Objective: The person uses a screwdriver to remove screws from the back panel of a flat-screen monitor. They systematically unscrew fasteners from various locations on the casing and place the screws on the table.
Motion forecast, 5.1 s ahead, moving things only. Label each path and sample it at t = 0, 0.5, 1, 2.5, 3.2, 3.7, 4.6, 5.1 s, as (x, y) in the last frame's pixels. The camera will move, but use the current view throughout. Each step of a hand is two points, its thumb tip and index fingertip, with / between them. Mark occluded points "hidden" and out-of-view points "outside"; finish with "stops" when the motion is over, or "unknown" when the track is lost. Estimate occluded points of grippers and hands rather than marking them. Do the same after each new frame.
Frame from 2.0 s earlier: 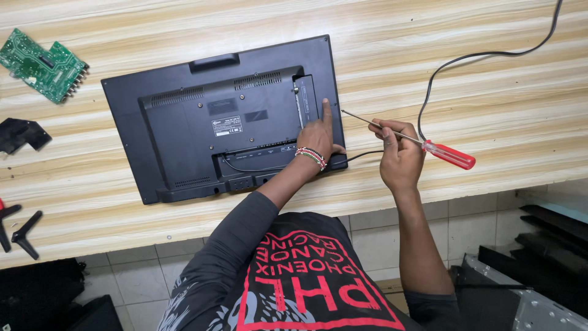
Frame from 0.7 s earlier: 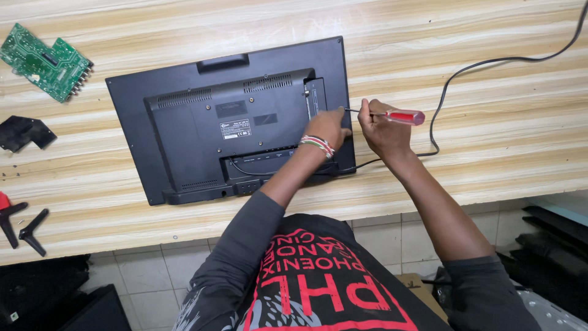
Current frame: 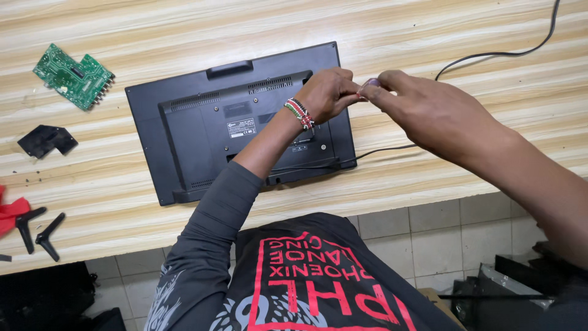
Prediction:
red-handled screwdriver: (366, 89) (370, 97) (370, 98) (430, 136) (383, 209) (386, 222) (400, 206) (410, 197)
left hand: (365, 97)/(357, 102) (361, 105)/(359, 110) (371, 102)/(363, 108) (284, 170)/(290, 162) (292, 174)/(297, 164) (298, 178)/(304, 171) (317, 207)/(323, 195) (323, 193)/(322, 178)
right hand: (416, 107)/(368, 90) (351, 101)/(399, 106) (366, 87)/(414, 101) (386, 119)/(370, 118) (347, 194)/(335, 188) (350, 204)/(340, 198) (365, 192)/(361, 185) (377, 182)/(371, 174)

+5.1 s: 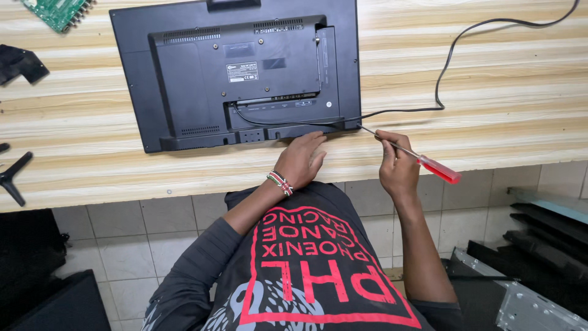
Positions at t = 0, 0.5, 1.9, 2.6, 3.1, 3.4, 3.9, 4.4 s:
red-handled screwdriver: (418, 157) (397, 141) (406, 138) (406, 134) (403, 137) (399, 136) (387, 138) (394, 127)
left hand: (324, 153)/(324, 138) (331, 152)/(331, 135) (385, 137)/(403, 130) (387, 137)/(403, 128) (397, 140)/(405, 133) (394, 137)/(403, 133) (387, 137)/(391, 143) (384, 131)/(398, 131)
right hand: (385, 140)/(380, 132) (371, 131)/(371, 129) (417, 130)/(452, 161) (420, 160)/(428, 117) (408, 137)/(448, 158) (448, 163)/(421, 142) (437, 162)/(404, 141) (400, 132)/(426, 132)

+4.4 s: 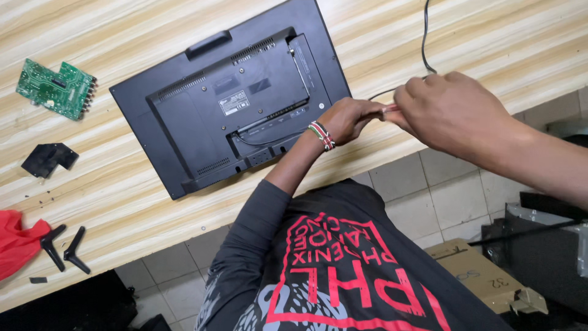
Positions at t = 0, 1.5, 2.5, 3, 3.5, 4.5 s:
red-handled screwdriver: (388, 109) (362, 108) stops
black flat-screen monitor: (234, 98) (234, 98) (223, 107) (207, 96) (193, 82) (241, 101)
left hand: (377, 116)/(391, 112) (240, 164)/(252, 167) (213, 156)/(232, 159) (206, 153)/(202, 159) (199, 128)/(143, 100) (230, 160)/(237, 163)
right hand: (387, 116)/(414, 108) (300, 165)/(291, 150) (285, 148)/(270, 135) (271, 115)/(250, 86) (247, 101)/(235, 61) (291, 157)/(279, 143)

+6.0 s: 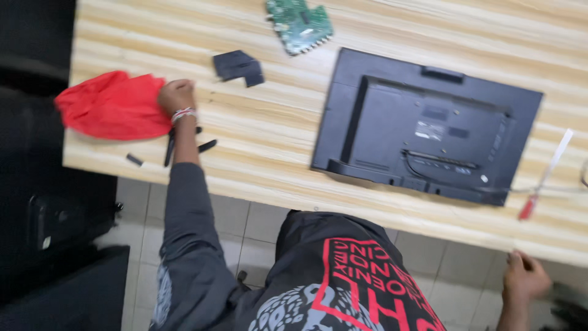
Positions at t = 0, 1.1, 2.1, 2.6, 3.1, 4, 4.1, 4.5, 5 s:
red-handled screwdriver: (544, 178) (564, 250) (478, 237) (480, 237) (461, 216) (434, 196) (437, 198) (426, 199) (423, 194)
left hand: (189, 83)/(190, 80) (378, 173)/(379, 173) (389, 174)/(391, 175) (385, 187)/(389, 195) (382, 169)/(377, 179) (379, 174)/(378, 194) (395, 189)/(389, 185) (422, 198)/(423, 198) (414, 198)/(408, 194)
right hand: (513, 250)/(518, 248) (585, 291)/(583, 280) (507, 256)/(499, 252) (510, 253)/(504, 250) (469, 219)/(469, 217) (431, 199)/(448, 203) (434, 197)/(453, 205) (424, 208)/(450, 210) (430, 205)/(451, 214)

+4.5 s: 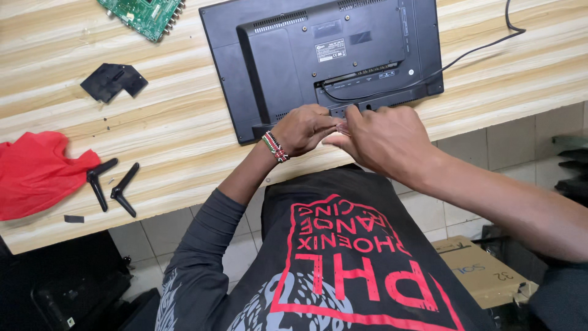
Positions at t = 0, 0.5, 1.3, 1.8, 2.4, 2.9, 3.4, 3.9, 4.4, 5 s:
left hand: (338, 127)/(343, 127) (336, 130)/(333, 129) (339, 128)/(345, 131) (348, 131)/(356, 129) (338, 131)/(350, 122) (338, 129)/(352, 121) (346, 126)/(355, 115) (332, 129)/(340, 124) (332, 127)/(331, 136) (328, 123)/(324, 131)
right hand: (332, 137)/(361, 126) (331, 132)/(363, 130) (333, 131)/(372, 134) (353, 140)/(359, 130) (339, 146)/(349, 143) (361, 135)/(339, 127) (338, 99)/(350, 131) (329, 131)/(350, 132) (351, 131)/(358, 135) (356, 123)/(356, 126)

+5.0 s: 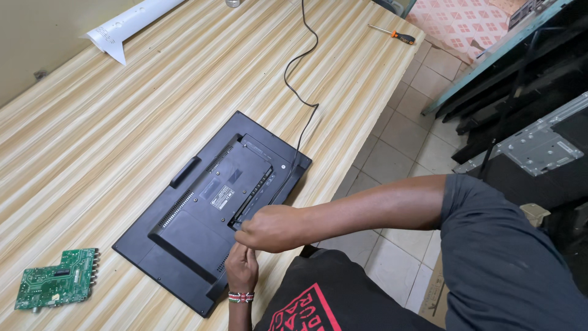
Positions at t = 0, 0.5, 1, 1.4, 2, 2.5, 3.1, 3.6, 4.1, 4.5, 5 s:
red-handled screwdriver: hidden (263, 240) (316, 186) (320, 191) (319, 194) (314, 200) (323, 172) (301, 194) (290, 199) (281, 199) (280, 196)
left hand: (249, 245)/(253, 253) (229, 279)/(221, 267) (220, 242)/(227, 230) (231, 233)/(234, 221) (226, 234)/(237, 223) (231, 232)/(239, 220) (265, 226)/(257, 217) (271, 225)/(267, 213) (265, 213)/(261, 200) (278, 198)/(275, 198) (278, 201)/(283, 198)
right hand: (255, 237)/(257, 239) (247, 243)/(253, 241) (281, 200)/(272, 211) (287, 201)/(278, 210) (284, 206)/(275, 213) (277, 214)/(271, 216) (299, 185)/(297, 186) (284, 204)/(284, 203) (274, 209)/(279, 206) (277, 208)/(282, 205) (294, 188)/(283, 190)

